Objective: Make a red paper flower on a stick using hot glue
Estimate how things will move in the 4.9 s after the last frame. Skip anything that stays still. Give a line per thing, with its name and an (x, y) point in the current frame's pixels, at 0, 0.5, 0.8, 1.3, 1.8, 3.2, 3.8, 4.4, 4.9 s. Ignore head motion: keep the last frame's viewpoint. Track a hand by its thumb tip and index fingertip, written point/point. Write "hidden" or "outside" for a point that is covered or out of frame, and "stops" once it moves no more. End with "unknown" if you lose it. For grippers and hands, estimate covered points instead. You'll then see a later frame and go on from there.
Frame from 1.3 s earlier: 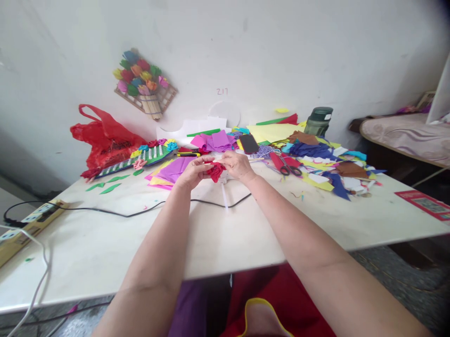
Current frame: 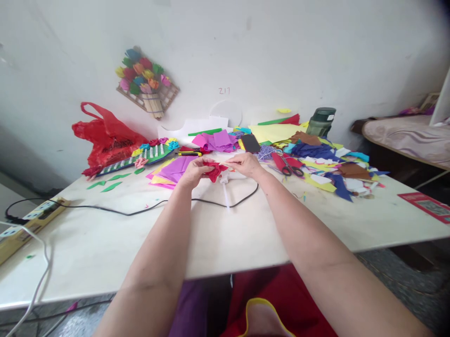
white hot glue gun: (229, 177) (229, 177) (229, 177) (226, 175) (235, 160) (233, 155) stops
right hand: (226, 165)/(224, 164) (246, 160)/(245, 161) (251, 166)/(250, 166) (238, 179)/(230, 167) (241, 167)/(240, 164) (233, 167)/(241, 170) (232, 168)/(242, 169) (232, 169)/(240, 165) (233, 169)/(239, 165)

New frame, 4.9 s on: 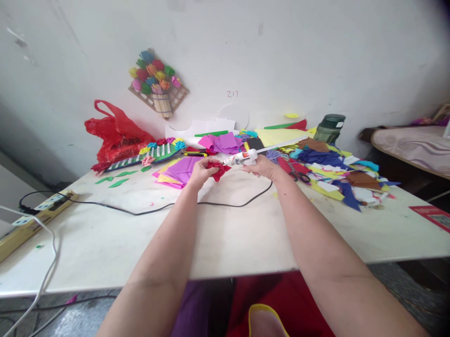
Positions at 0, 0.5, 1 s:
white hot glue gun: (243, 157) (252, 150) (236, 171)
left hand: (222, 168)/(219, 163) (219, 167)/(215, 162) (215, 163)/(210, 158)
right hand: (240, 171)/(246, 168) (244, 162)/(251, 165) (242, 178)/(237, 169)

